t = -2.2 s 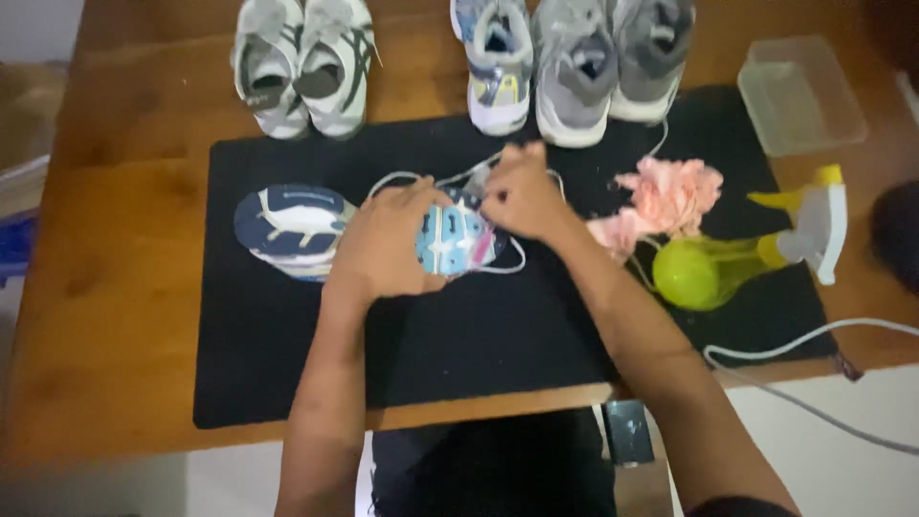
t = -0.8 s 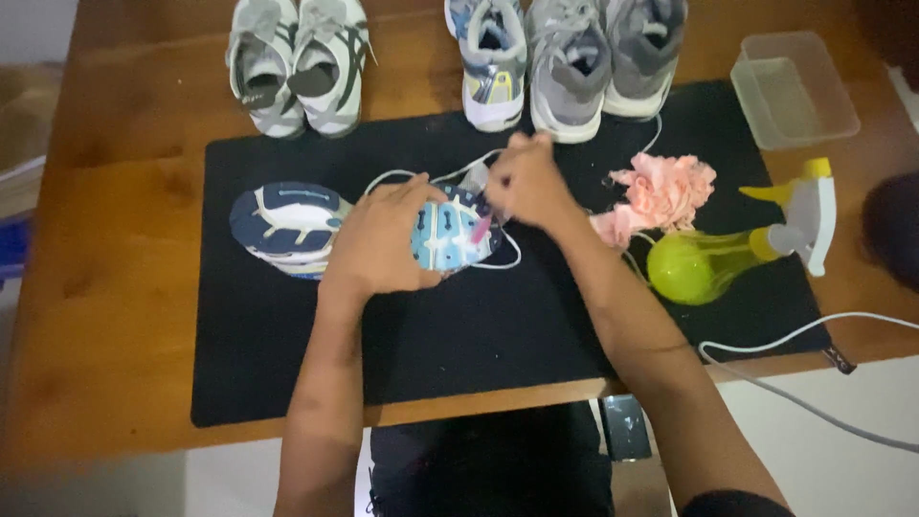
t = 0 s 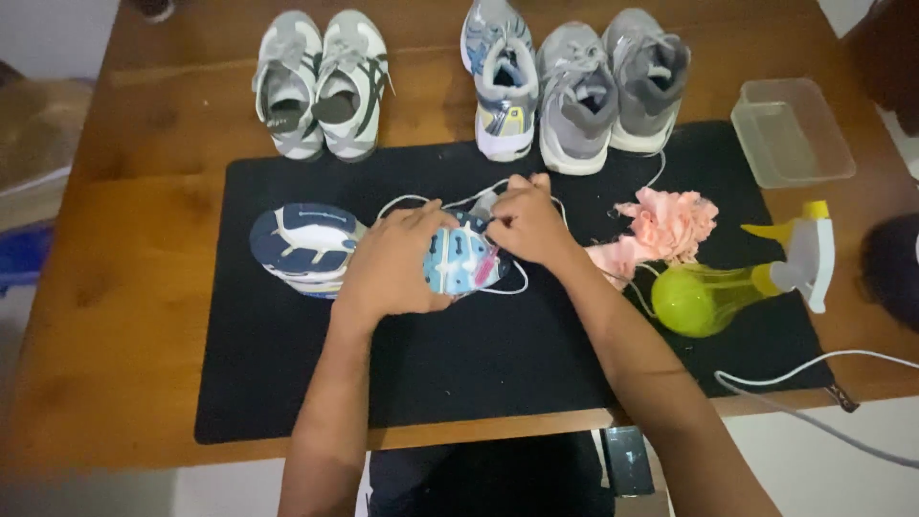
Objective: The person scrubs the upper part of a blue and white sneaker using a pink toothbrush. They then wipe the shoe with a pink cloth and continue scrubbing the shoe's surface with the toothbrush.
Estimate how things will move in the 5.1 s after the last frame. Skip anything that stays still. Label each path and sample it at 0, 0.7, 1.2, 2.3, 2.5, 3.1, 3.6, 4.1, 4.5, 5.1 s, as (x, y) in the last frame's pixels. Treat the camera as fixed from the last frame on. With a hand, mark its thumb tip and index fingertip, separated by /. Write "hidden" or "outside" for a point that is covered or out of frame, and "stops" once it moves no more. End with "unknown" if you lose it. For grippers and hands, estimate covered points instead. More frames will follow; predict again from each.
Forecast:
right hand: (489, 224)/(507, 233) (503, 211)/(520, 220) (503, 208)/(522, 216) (504, 205)/(518, 214) (490, 221)/(504, 228) (502, 203)/(516, 211) (496, 216)/(510, 221) (498, 219)/(514, 230) (504, 201)/(517, 211) (505, 202)/(521, 212)

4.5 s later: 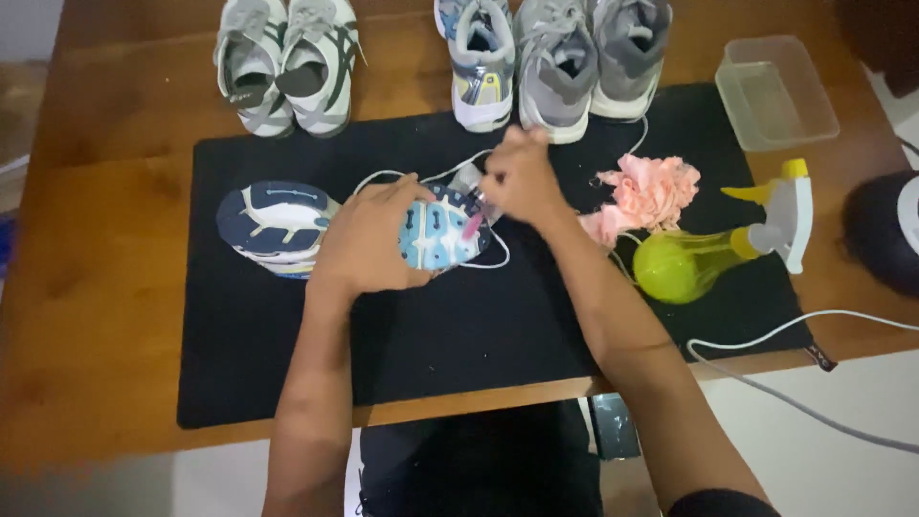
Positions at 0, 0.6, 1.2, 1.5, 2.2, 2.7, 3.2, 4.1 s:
pink toothbrush: (481, 213) (484, 216) (483, 227) (482, 237) (484, 219) (478, 237) (492, 223) (490, 217)
right hand: (484, 177)/(498, 186) (485, 177)/(502, 187) (478, 190)/(494, 196) (479, 195)/(496, 202) (482, 184)/(498, 189) (471, 201)/(488, 207) (485, 189)/(506, 199) (490, 181)/(501, 185)

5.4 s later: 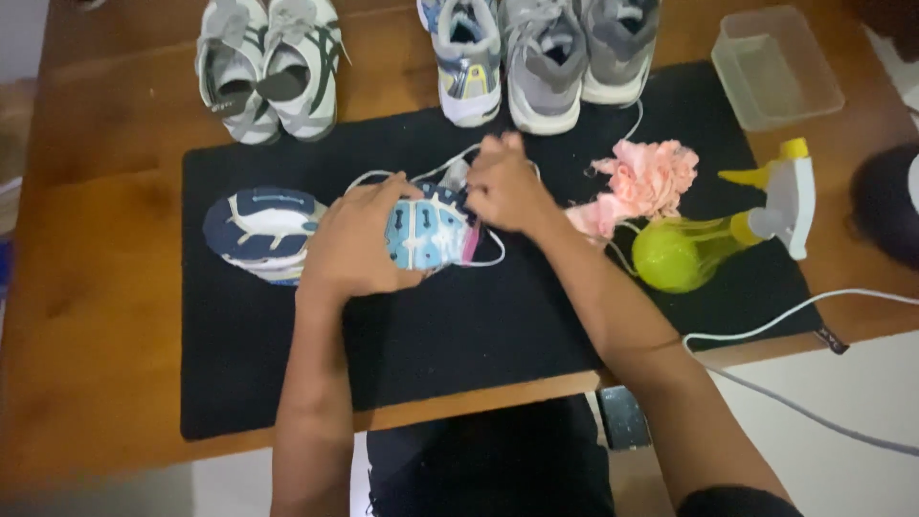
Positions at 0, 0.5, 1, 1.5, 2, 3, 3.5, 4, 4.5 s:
pink toothbrush: (475, 230) (477, 228) (477, 222) (486, 210) (483, 212) (475, 223) (473, 229) (489, 217) (480, 220)
right hand: (468, 193)/(480, 197) (473, 191)/(486, 199) (477, 185)/(485, 190) (482, 171)/(496, 180) (481, 173)/(495, 181) (472, 188)/(486, 193) (466, 193)/(479, 199) (487, 175)/(498, 186) (479, 183)/(492, 188)

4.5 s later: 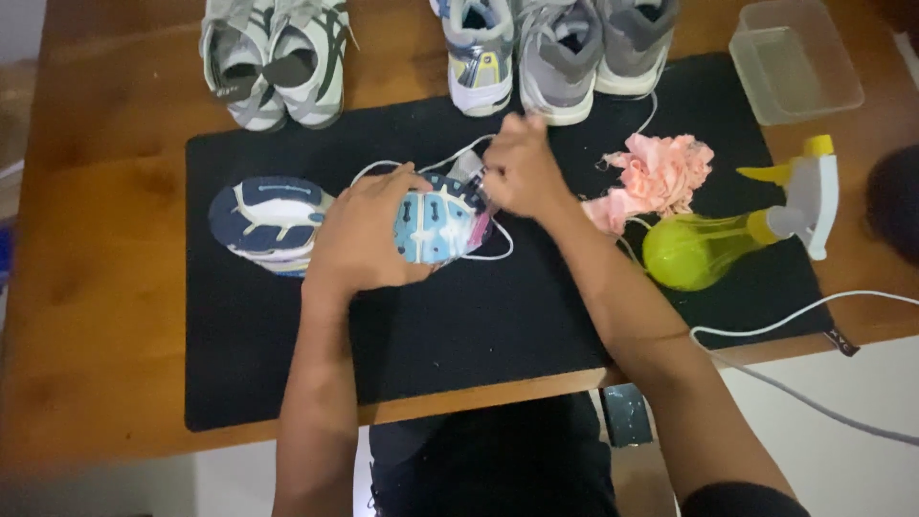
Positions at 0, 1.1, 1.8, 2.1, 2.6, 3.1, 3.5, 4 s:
right hand: (487, 174)/(501, 180) (489, 174)/(502, 182) (474, 174)/(487, 179) (475, 168)/(483, 175) (454, 187)/(466, 195) (465, 167)/(476, 173) (460, 188)/(472, 194) (469, 186)/(479, 186)

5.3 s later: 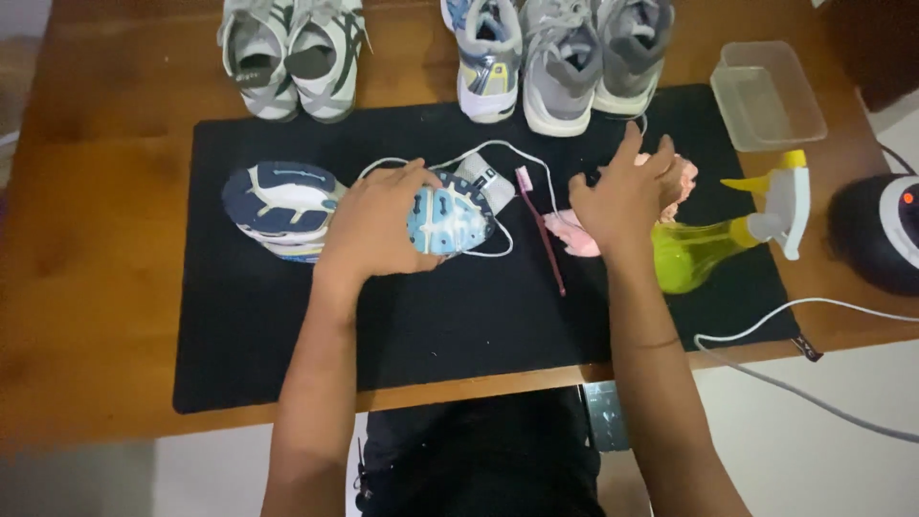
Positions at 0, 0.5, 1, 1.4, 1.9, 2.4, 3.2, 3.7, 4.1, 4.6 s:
blue and white sneaker: (416, 218) (420, 220) (421, 218) (324, 217) (419, 219) (420, 218) (423, 222) (422, 221) (422, 215) (331, 221)
pink cloth: (672, 187) (613, 177) (610, 78) (422, 191) (462, 229) (510, 245) (468, 283) (473, 227) (466, 272) (453, 258)
left hand: (436, 264)/(440, 189) (434, 264)/(439, 188) (444, 260)/(438, 189) (434, 258)/(410, 131) (432, 267)/(423, 135) (432, 264)/(425, 140) (430, 264)/(428, 146) (427, 267)/(425, 157) stops
right hand: (578, 177)/(632, 128) (616, 182)/(627, 149) (632, 91)/(703, 38) (415, 209)/(420, 197) (472, 230)/(470, 217) (517, 239)/(518, 216) (470, 294)/(469, 280) (462, 188)/(456, 182) (448, 243)/(438, 236) (436, 231)/(426, 221)

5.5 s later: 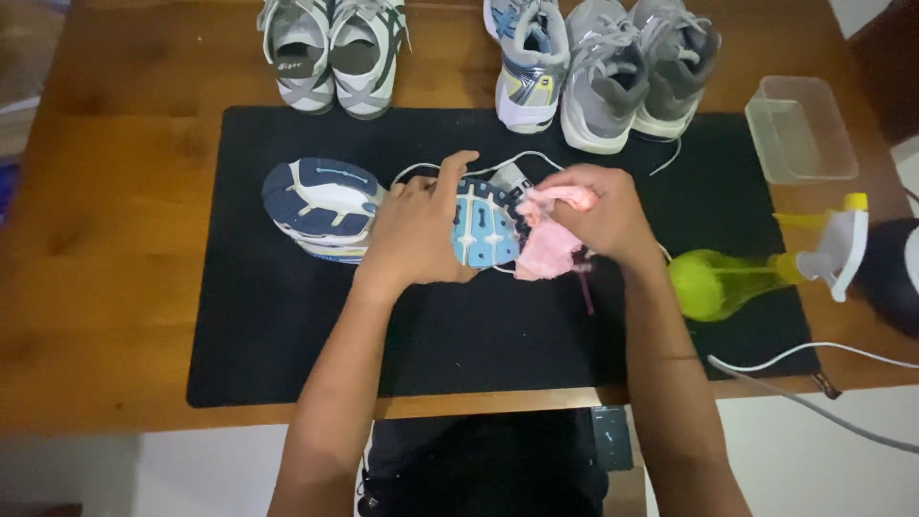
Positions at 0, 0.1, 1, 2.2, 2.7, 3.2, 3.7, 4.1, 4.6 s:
blue and white sneaker: (458, 224) (462, 224) (460, 223) (447, 225) (446, 240) (465, 248) (467, 249) (471, 246) (464, 249)
pink toothbrush: (582, 273) (582, 273) (582, 273) (584, 204) (538, 206) (506, 236) (501, 238) (514, 198) (489, 228)
pink cloth: (549, 233) (539, 227) (584, 198) (635, 169) stops
left hand: (463, 272)/(469, 159) (470, 273)/(474, 160) (473, 272)/(478, 159) (462, 292)/(482, 170) (456, 284)/(444, 189) (475, 294)/(490, 196) (479, 300)/(486, 197) (486, 292)/(483, 195) (481, 291)/(477, 202)
right hand: (551, 207)/(536, 188) (536, 210)/(531, 189) (587, 170)/(595, 152) (583, 215)/(579, 208) (547, 209)/(528, 201) (512, 201)/(529, 213) (507, 202)/(521, 216) (521, 168)/(536, 175) (490, 197)/(507, 202)

